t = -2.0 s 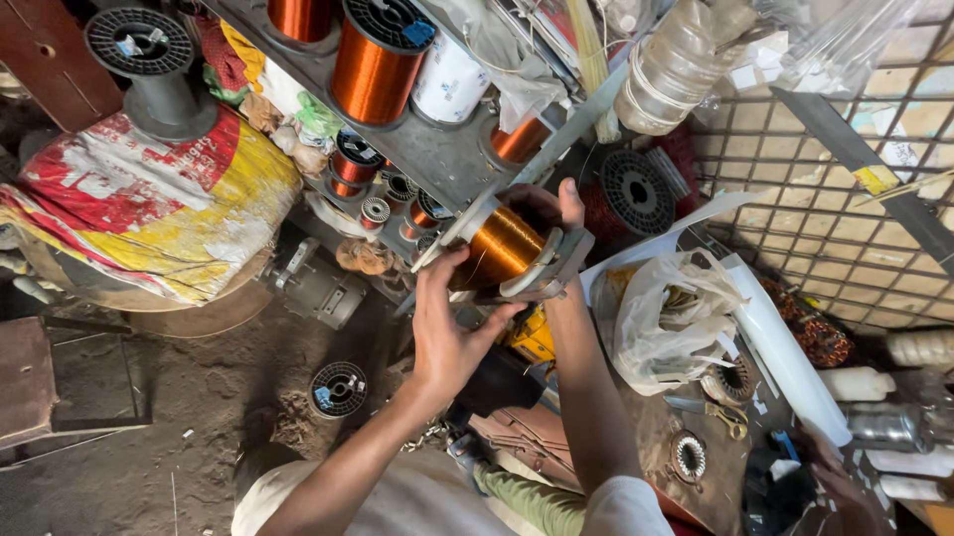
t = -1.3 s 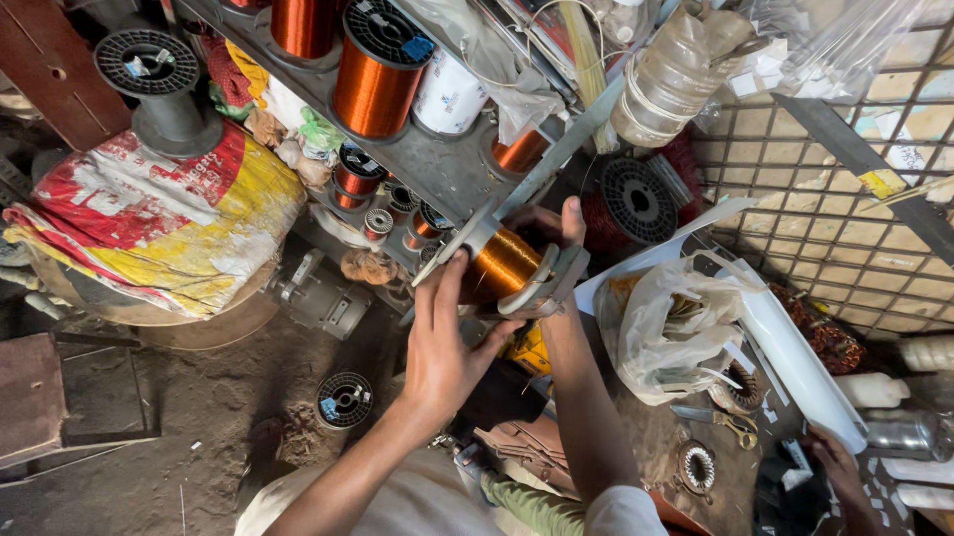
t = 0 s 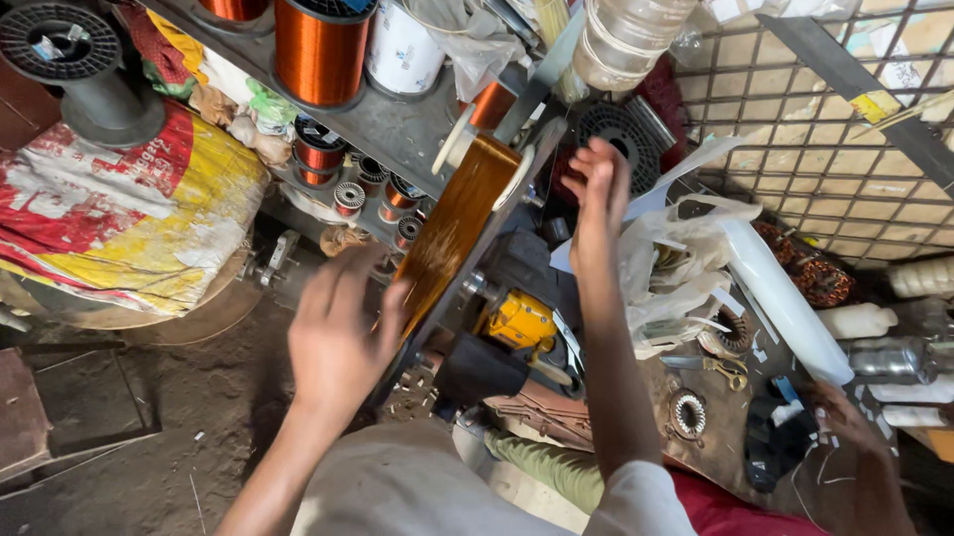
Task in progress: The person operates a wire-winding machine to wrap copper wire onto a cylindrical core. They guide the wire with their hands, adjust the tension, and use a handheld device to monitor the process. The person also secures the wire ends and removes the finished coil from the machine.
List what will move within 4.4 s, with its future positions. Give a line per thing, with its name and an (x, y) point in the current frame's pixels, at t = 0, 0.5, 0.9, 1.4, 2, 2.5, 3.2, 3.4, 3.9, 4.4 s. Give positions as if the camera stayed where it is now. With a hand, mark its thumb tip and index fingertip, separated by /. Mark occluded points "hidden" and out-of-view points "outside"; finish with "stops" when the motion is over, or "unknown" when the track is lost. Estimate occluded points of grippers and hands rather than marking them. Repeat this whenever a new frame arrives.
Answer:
winding frame with copper wire coil: (452, 238) (468, 204) (456, 235) (460, 234) (486, 268) (482, 280) (465, 270) (474, 243) (478, 258) (473, 270)
left hand: (392, 291)/(371, 258) (500, 260)/(417, 193) (493, 281)/(409, 241) (490, 284)/(422, 244) (359, 349)/(374, 326) (338, 416)/(348, 421) (357, 367)/(363, 377) (358, 353)/(365, 358) (347, 380)/(352, 385) (344, 392)/(346, 399)
right hand: (599, 169)/(584, 149) (526, 194)/(484, 163) (523, 238)/(458, 182) (510, 222)/(472, 170) (420, 402)/(448, 384) (428, 408)/(446, 379) (514, 351)/(493, 336) (589, 324)/(578, 316) (546, 389)/(551, 381) (547, 384)/(554, 383)

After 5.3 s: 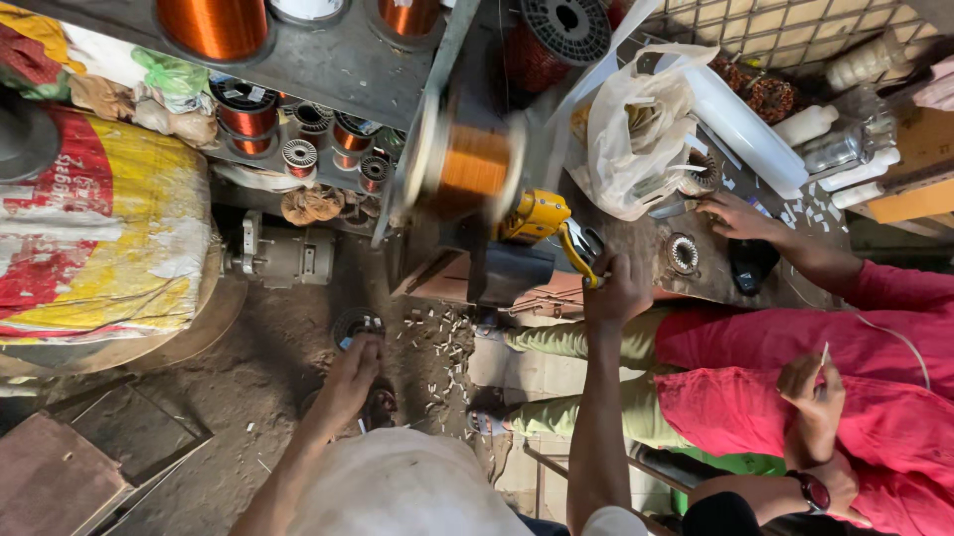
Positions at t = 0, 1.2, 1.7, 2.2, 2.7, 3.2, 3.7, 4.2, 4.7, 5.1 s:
winding frame with copper wire coil: (467, 176) (453, 167) (461, 141) (448, 192) (464, 156) (453, 182) (456, 185) (456, 170) (456, 190) (464, 200)
yellow crank handle: (580, 265) (565, 221) (569, 253) (589, 205) (571, 223) (593, 252) (573, 197) (575, 265) (591, 202) (564, 229)
left hand: (376, 350)/(382, 348) (379, 369)/(385, 368) (371, 372)/(382, 376) (377, 367)/(387, 367) (376, 380)/(382, 381) (372, 378)/(380, 380) (372, 389)/(378, 391) (368, 397)/(376, 400) (373, 388)/(380, 389) (372, 395)/(379, 397)
right hand: (611, 243)/(612, 262) (558, 215)/(565, 210) (581, 250)/(587, 252) (608, 176)/(616, 164) (559, 240)/(563, 231) (626, 224)/(627, 215) (576, 194)/(580, 183) (589, 272)/(592, 255) (604, 183)/(610, 174) (566, 248)/(564, 238)

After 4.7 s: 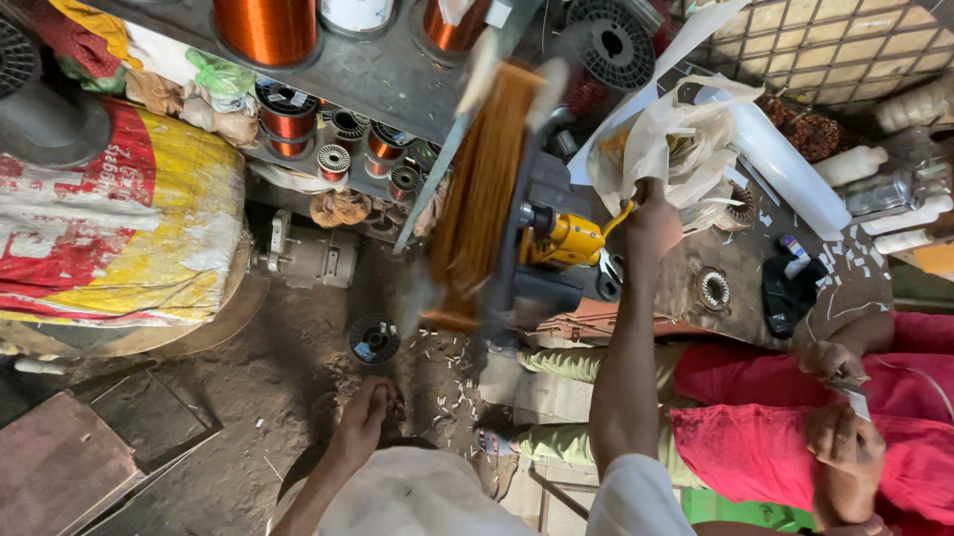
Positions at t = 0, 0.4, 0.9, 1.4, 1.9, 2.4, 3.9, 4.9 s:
winding frame with copper wire coil: (481, 197) (489, 207) (486, 181) (480, 174) (484, 187) (495, 161) (480, 177) (478, 187)
yellow crank handle: (617, 217) (588, 243) (629, 244) (589, 231) (626, 256) (589, 235) (621, 253) (619, 252)
right hand: (632, 199)/(639, 190) (588, 263)/(587, 252) (672, 208)/(672, 204) (586, 236)/(584, 228) (667, 220)/(666, 215) (580, 238)/(584, 229) (658, 231)/(658, 225) (656, 229)/(656, 223)

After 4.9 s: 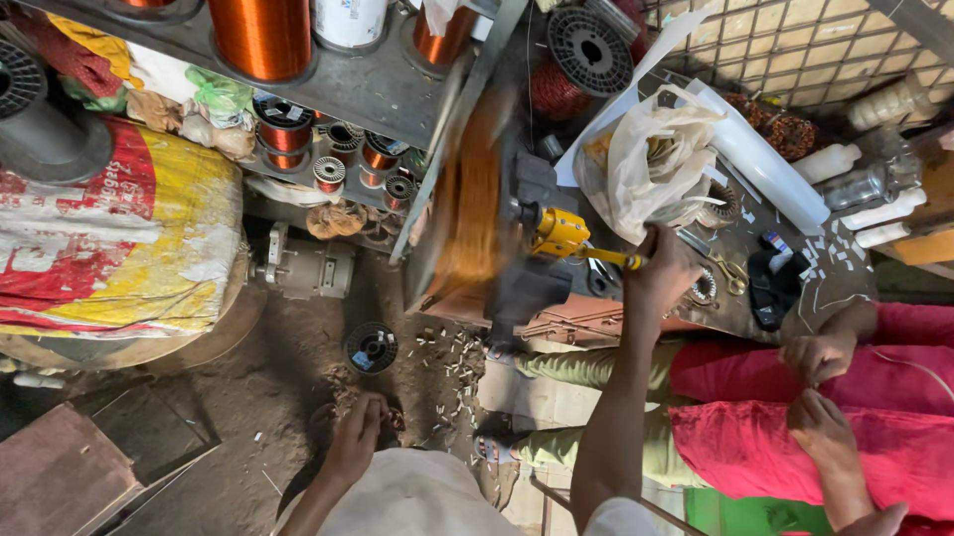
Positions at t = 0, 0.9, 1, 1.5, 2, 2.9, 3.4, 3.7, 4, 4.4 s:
winding frame with copper wire coil: (473, 197) (483, 167) (478, 178) (482, 165) (496, 179) (502, 193) (511, 196) (484, 172) (491, 184) (485, 172)
yellow crank handle: (611, 258) (606, 261) (614, 250) (585, 237) (615, 262) (603, 268) (593, 232) (582, 245) (616, 274) (596, 216)
right hand: (646, 234)/(646, 229) (633, 251)/(633, 244) (649, 222)/(650, 219) (582, 234)/(583, 229) (652, 238)/(652, 233) (625, 266)/(625, 255) (595, 212)/(603, 201) (585, 274)/(580, 250) (650, 254)/(649, 250) (597, 204)/(605, 197)

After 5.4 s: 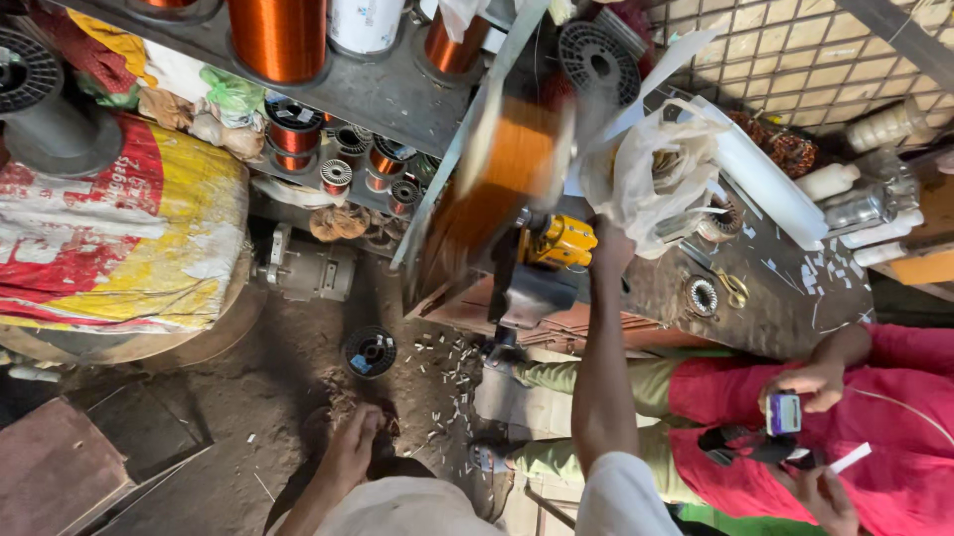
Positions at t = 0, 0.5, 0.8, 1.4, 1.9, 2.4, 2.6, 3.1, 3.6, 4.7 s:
winding frame with copper wire coil: (498, 182) (481, 197) (499, 198) (509, 194) (506, 222) (487, 195) (485, 193) (484, 228) (499, 178) (498, 184)
yellow crank handle: (590, 238) (605, 282) (613, 236) (597, 280) (601, 229) (594, 279) (619, 268) (586, 248) (609, 289) (614, 286)
right hand: (589, 228)/(595, 224) (629, 272)/(630, 269) (639, 205)/(640, 205) (615, 288)/(615, 274) (609, 213)/(615, 208) (608, 294)/(607, 273) (653, 250)/(655, 240) (582, 233)/(587, 230) (639, 280)/(640, 268) (642, 277)/(644, 268)

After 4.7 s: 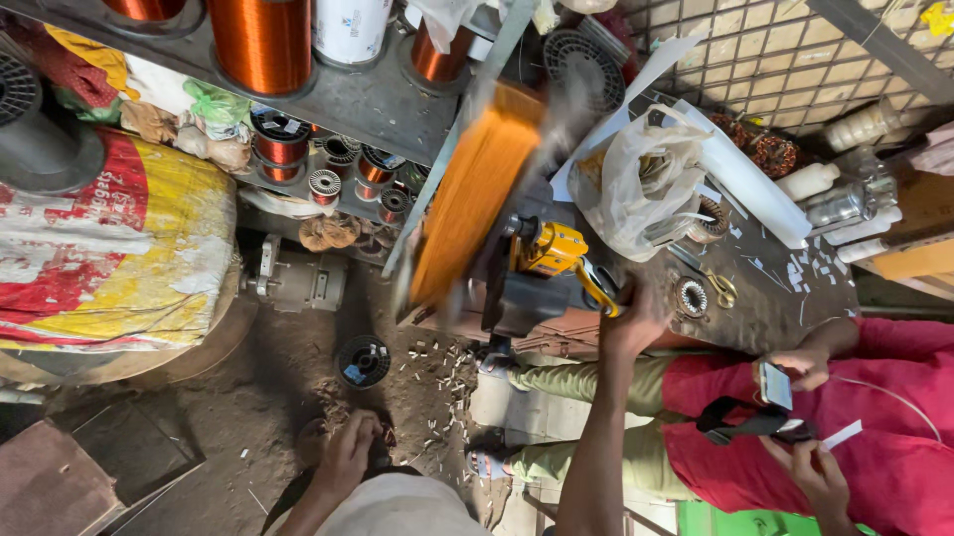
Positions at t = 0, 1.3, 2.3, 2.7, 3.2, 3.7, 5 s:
winding frame with copper wire coil: (477, 194) (472, 229) (486, 216) (470, 206) (462, 199) (490, 239) (471, 212)
yellow crank handle: (598, 292) (605, 271) (600, 276) (586, 229) (576, 281) (593, 242) (579, 245)
right hand: (625, 281)/(626, 272) (645, 239)/(645, 235) (631, 263)/(633, 255) (594, 218)/(600, 211) (589, 300)/(589, 282) (609, 221)/(616, 214) (578, 233)/(586, 227)

